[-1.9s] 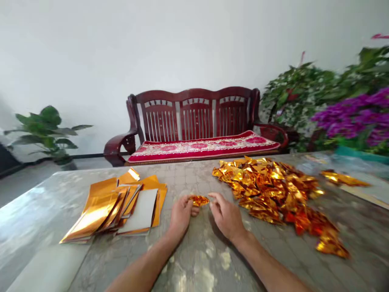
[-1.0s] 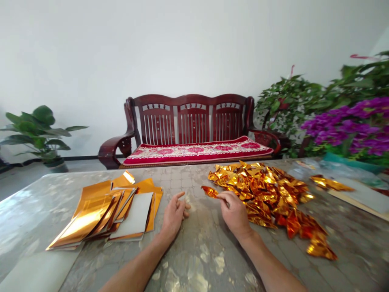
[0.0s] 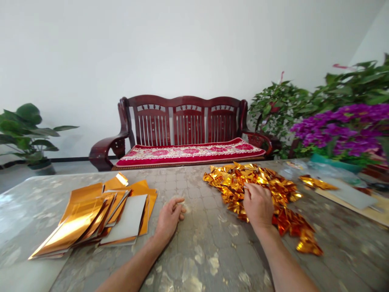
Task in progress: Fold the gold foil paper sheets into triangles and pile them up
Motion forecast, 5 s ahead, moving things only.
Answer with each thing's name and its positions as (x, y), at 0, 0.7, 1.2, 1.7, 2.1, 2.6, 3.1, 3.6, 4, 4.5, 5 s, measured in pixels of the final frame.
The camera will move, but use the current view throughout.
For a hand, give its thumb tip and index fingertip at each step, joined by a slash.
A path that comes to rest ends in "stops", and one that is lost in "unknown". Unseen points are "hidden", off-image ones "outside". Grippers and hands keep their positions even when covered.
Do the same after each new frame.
gold foil sheet with white back: (128, 218) (128, 218) (128, 218) (128, 218) (128, 218) (135, 221) (134, 224) (169, 236) (176, 219) (182, 221) (184, 221)
left hand: (182, 205)/(184, 201) (178, 201)/(179, 195) (137, 199)/(140, 196) (131, 204)/(132, 206) (136, 209)/(134, 210) (134, 209)/(134, 215) (139, 205)/(136, 212) (167, 216)/(167, 221) (182, 236)/(182, 225) (170, 223)/(180, 218) (189, 240)/(187, 228)
right hand: (248, 189)/(244, 184) (239, 195)/(230, 194) (209, 216)/(202, 222) (211, 216)/(202, 221) (211, 216)/(202, 221) (211, 216)/(202, 221) (210, 216)/(202, 220) (204, 220)/(193, 204) (194, 226)/(191, 224) (198, 226)/(191, 217) (197, 230)/(195, 224)

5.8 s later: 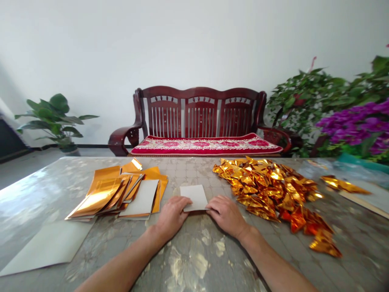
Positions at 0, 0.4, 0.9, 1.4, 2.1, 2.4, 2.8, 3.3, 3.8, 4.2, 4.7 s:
gold foil sheet with white back: (194, 199) (195, 197) (194, 197) (195, 197) (195, 197) (195, 197) (195, 197) (195, 196) (187, 198) (187, 202) (197, 204)
left hand: (187, 208)/(192, 205) (190, 206)/(190, 211) (187, 206)/(184, 213) (185, 204)/(181, 213) (185, 204)/(181, 211) (186, 204)/(181, 210) (188, 207)/(192, 206) (189, 221)/(193, 218) (183, 226)/(187, 222) (188, 234)/(197, 227) (201, 198)/(208, 188)
right hand: (208, 210)/(207, 211) (207, 206)/(208, 209) (208, 205)/(210, 210) (208, 204)/(210, 210) (208, 204)/(211, 210) (208, 205)/(211, 210) (207, 204)/(209, 204) (204, 212)/(200, 212) (218, 208)/(212, 210) (204, 205)/(204, 205) (206, 202)/(207, 206)

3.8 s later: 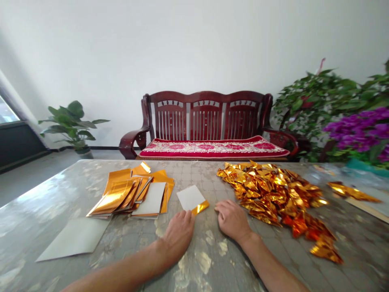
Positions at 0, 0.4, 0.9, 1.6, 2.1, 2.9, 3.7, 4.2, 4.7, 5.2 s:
gold foil sheet with white back: (192, 200) (192, 205) (202, 207) (206, 201) stops
left hand: (188, 226)/(192, 223) (193, 234)/(202, 228) (205, 202)/(212, 192) (197, 212)/(200, 211) (195, 209)/(193, 215) (194, 205)/(189, 211) (195, 205)/(190, 209) (195, 206)/(189, 210) (199, 216)/(202, 216) (196, 220)/(200, 213)
right hand: (221, 211)/(215, 212) (208, 208)/(208, 208) (209, 205)/(210, 209) (209, 211)/(208, 210) (211, 209)/(212, 213) (214, 207)/(213, 210) (213, 208)/(213, 209) (214, 208)/(215, 210) (207, 213)/(204, 213) unknown

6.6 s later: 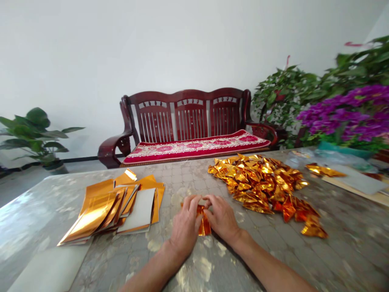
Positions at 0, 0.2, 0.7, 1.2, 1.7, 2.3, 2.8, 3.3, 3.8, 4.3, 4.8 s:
gold foil sheet with white back: (202, 217) (200, 217) (202, 202) (199, 203) (199, 205) (199, 206) (200, 206) (198, 204) (200, 205) (197, 213) (199, 217)
left hand: (198, 214)/(201, 200) (197, 209)/(201, 200) (195, 208)/(199, 205) (197, 213)/(197, 218) (194, 210)/(195, 213) (192, 210)/(191, 214) (194, 211)/(195, 209) (199, 225)/(201, 219) (193, 227)/(197, 221) (192, 209)/(196, 201) (194, 207)/(200, 201)
right hand: (209, 208)/(203, 200) (206, 207)/(202, 201) (210, 203)/(208, 205) (208, 211)/(207, 214) (208, 207)/(209, 210) (209, 206)/(209, 209) (209, 207)/(209, 208) (204, 207)/(208, 199) (212, 204)/(209, 201) (203, 218)/(196, 222) (208, 210)/(202, 212)

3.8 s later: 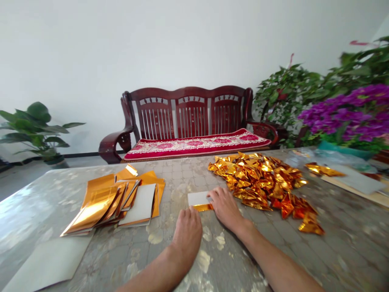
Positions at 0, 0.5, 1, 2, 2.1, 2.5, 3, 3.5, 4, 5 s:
gold foil sheet with white back: (200, 201) (196, 209) (199, 213) (201, 203) (202, 204) (204, 205) (202, 206) (202, 205) (201, 200) (199, 200)
left hand: (193, 222)/(196, 217) (192, 204)/(196, 197) (194, 202)/(200, 197) (202, 217)/(205, 205) (203, 217)/(206, 205) (203, 211)/(205, 208) (192, 208)/(198, 208) (200, 218)/(198, 213) (194, 204)/(192, 211) (191, 200)/(188, 206)
right hand: (211, 200)/(209, 197) (203, 214)/(196, 217) (208, 206)/(202, 207) (214, 206)/(209, 206) (214, 207)/(209, 207) (212, 207)/(209, 205) (215, 204)/(209, 202) (211, 206)/(209, 205) (211, 200)/(211, 202) (208, 196)/(209, 198)

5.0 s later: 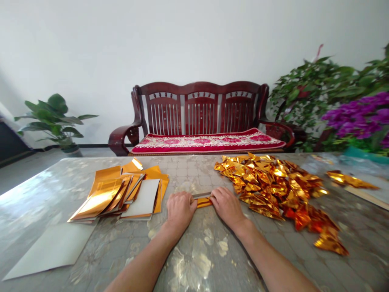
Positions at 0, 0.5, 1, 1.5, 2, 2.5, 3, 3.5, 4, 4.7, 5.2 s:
gold foil sheet with white back: (202, 200) (203, 200) (206, 199) (205, 198) (204, 200) (206, 200) (203, 193) (203, 193) (202, 193) (204, 189) (200, 190)
left hand: (194, 200)/(191, 205) (194, 201)/(191, 202) (205, 207)/(207, 204) (204, 214)/(208, 210) (200, 215)/(205, 207) (196, 217)/(202, 209) (197, 208)/(204, 206) (191, 203)/(199, 202) (192, 202)/(200, 199) (199, 199)/(203, 193) (191, 198)/(198, 198)
right hand: (212, 197)/(213, 199) (212, 196)/(213, 198) (212, 196)/(213, 197) (212, 196)/(213, 198) (212, 196)/(215, 194) (223, 193)/(217, 191) (208, 200)/(206, 203) (206, 198)/(206, 202) (202, 200)/(202, 203) (203, 199)/(203, 199) (204, 195)/(204, 198)

